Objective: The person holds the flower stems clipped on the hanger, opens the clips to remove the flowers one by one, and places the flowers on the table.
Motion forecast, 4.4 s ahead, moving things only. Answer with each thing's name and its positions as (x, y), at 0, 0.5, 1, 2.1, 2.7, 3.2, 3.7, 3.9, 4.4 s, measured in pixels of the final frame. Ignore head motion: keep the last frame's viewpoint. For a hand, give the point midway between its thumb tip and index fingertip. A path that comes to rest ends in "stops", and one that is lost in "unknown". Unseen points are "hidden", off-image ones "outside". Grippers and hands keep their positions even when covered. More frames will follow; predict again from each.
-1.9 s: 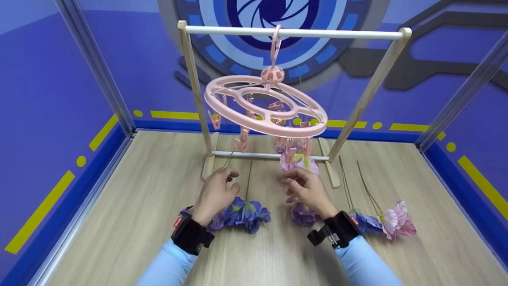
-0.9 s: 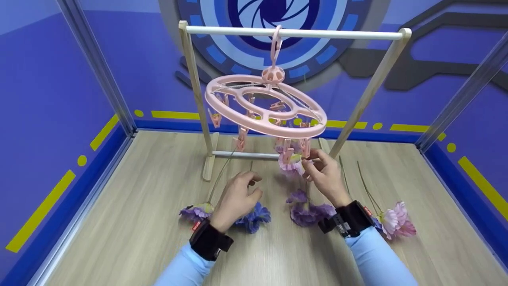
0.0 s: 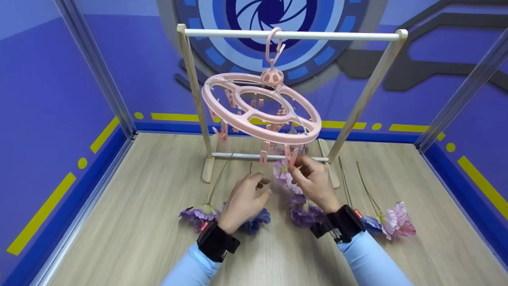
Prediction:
pale pink artificial flower: (286, 172) (283, 186) (292, 178) (285, 178) (287, 178) (295, 187) (295, 187) (294, 183) (287, 180)
left hand: (273, 189) (274, 187) (281, 168) (274, 170) (292, 181) (304, 177) (299, 179) (299, 181) (292, 182)
right hand: (291, 169) (280, 176) (296, 164) (312, 149) (310, 153) (304, 157) (309, 158) (316, 157) (313, 161)

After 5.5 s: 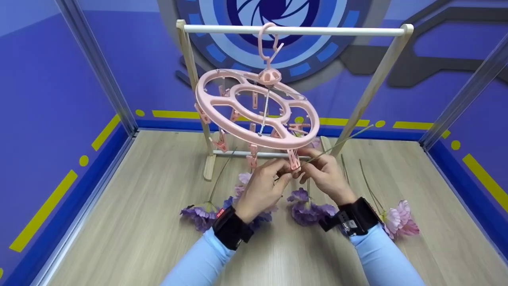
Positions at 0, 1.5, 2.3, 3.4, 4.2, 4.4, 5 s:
pale pink artificial flower: (279, 177) (285, 181) (286, 181) (279, 188) stops
left hand: (295, 176) (285, 178) (286, 177) (284, 178) stops

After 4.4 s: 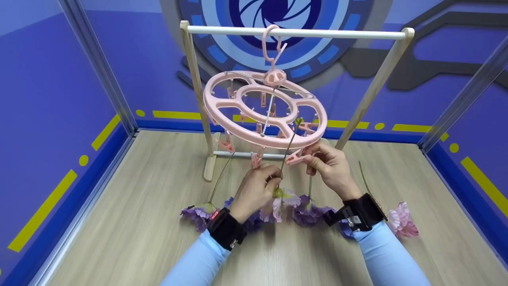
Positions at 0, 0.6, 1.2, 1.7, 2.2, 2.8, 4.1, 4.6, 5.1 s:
pale pink artificial flower: (278, 191) (282, 192) (284, 193) (290, 196) (298, 205) (297, 222) (284, 221) (281, 212) (282, 212)
left hand: (284, 182) (285, 183) (286, 185) (291, 188) (298, 196) (301, 208) (280, 200) (276, 193) (276, 198)
right hand: (307, 160) (308, 156) (310, 155) (314, 163) (320, 165) (323, 168) (312, 173) (305, 176) (304, 176)

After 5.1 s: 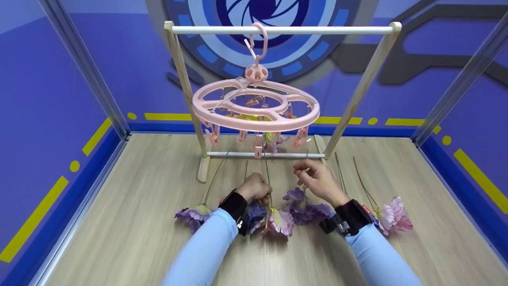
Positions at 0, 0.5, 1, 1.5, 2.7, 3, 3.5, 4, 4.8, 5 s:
left hand: (270, 197) (271, 199) (271, 198) (270, 193) (292, 167) (299, 173) (296, 171) (293, 165) (290, 162) (286, 165)
right hand: (297, 174) (298, 175) (299, 175) (299, 176) (310, 153) (307, 143) (301, 142) (299, 144) (290, 162) (288, 166)

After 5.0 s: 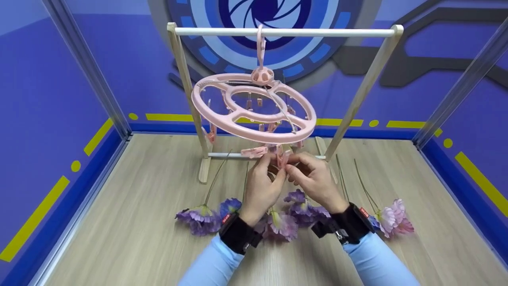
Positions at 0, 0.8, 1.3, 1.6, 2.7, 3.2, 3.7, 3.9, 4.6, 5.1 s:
lilac-pink artificial flower: (278, 148) (278, 148) (285, 156) (282, 158) (284, 173) (284, 175) (284, 176) (282, 177) (290, 201) (291, 212)
left hand: (286, 167) (270, 171) (256, 169) (258, 171) (273, 170) (268, 169) (266, 168) (269, 170) (287, 182) (300, 178)
right hand: (288, 168) (304, 151) (298, 148) (293, 155) (312, 152) (305, 150) (305, 146) (306, 143) (316, 143) (312, 153)

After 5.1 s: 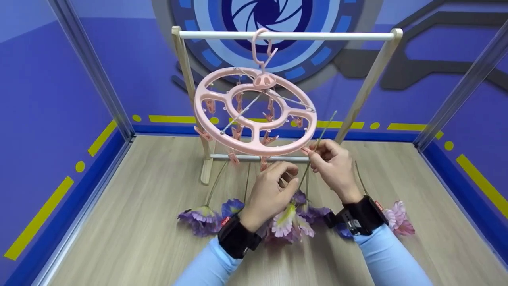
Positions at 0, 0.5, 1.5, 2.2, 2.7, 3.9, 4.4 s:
lilac-pink artificial flower: (292, 207) (283, 212) (278, 211) (277, 214) (281, 217) (267, 211) (266, 208)
left hand: (301, 179) (302, 176) (297, 175) (297, 175) (298, 173) (293, 173) (293, 172)
right hand: (313, 154) (304, 160) (307, 158) (297, 161) (297, 163) (301, 159) (302, 161)

